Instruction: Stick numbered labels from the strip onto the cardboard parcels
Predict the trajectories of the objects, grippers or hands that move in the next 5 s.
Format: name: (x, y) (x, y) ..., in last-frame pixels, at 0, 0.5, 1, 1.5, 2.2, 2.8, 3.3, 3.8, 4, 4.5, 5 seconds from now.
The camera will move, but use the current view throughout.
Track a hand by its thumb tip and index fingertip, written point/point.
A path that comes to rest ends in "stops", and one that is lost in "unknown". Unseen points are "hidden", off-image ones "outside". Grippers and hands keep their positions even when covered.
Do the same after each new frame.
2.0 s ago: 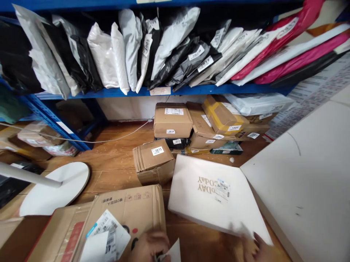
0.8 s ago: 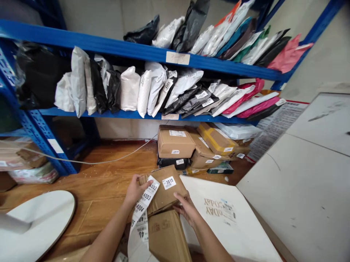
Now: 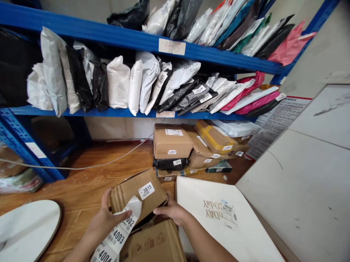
small brown box labeled 3815: (138, 196) (135, 191) (146, 203) (147, 200) (139, 187) (140, 176) (142, 167) stops
strip of numbered labels: (116, 237) (107, 238) (111, 259) outside (125, 261) (96, 261) outside outside outside hidden hidden
white label numbered 4002: (130, 217) (125, 207) (131, 229) hidden hidden hidden hidden hidden outside hidden hidden
white label numbered 4003: (118, 237) (113, 224) (119, 246) hidden hidden hidden hidden hidden hidden hidden outside
white label numbered 4004: (105, 255) (100, 243) outside hidden hidden hidden hidden hidden hidden hidden outside
left hand: (129, 206)/(110, 189) (124, 199)/(107, 185) (129, 222)/(119, 192) (126, 217)/(120, 191) (125, 206)/(123, 203) (109, 222)/(106, 230) (104, 245)/(99, 260) outside/(133, 256) outside unknown
right hand: (154, 212)/(160, 196) (155, 177)/(150, 186) (163, 208)/(158, 203) (159, 210)/(162, 192) (151, 223)/(137, 207) (142, 193)/(131, 192) (129, 194)/(132, 198) (104, 252)/(107, 243) (116, 238)/(114, 226) unknown

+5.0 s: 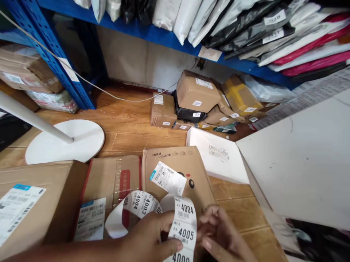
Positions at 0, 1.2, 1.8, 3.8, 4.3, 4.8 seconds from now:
strip of numbered labels: (167, 222) outside outside hidden hidden outside
white label numbered 4002: hidden (188, 220) outside (203, 198) (219, 203) (208, 212)
white label numbered 4003: (147, 205) (196, 257) outside hidden hidden hidden
left hand: (184, 254)/(192, 243) (191, 239)/(176, 194) outside unknown
right hand: (204, 242)/(199, 220) (200, 244)/(196, 214) outside (213, 198)/(207, 197) (224, 201)/(221, 197) (195, 229)/(194, 221)

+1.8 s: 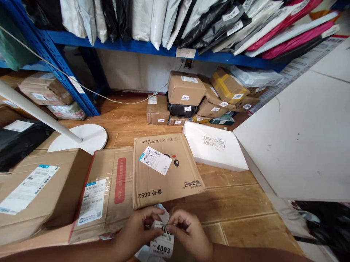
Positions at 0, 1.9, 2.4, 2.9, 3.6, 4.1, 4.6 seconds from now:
strip of numbered labels: (160, 242) hidden hidden (127, 236) (109, 252) outside (105, 256)
white label numbered 4002: (164, 229) (195, 180) (206, 180) (191, 183) (188, 182) stops
white label numbered 4003: (162, 248) hidden hidden hidden outside (103, 257) (98, 251)
right hand: (166, 226)/(170, 229) (202, 176)/(198, 178) (205, 173)/(205, 172) (175, 193)/(174, 187) outside (112, 250)/(114, 250) (106, 260)/outside

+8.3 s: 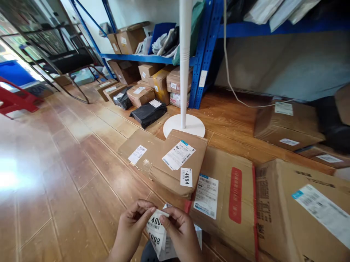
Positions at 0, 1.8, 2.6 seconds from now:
strip of numbered labels: (163, 234) (151, 200) (131, 182)
flat brown cardboard parcel: (139, 151) hidden (121, 164)
right hand: (161, 212)/(160, 212) (154, 188)/(155, 188) (135, 168)/(140, 181)

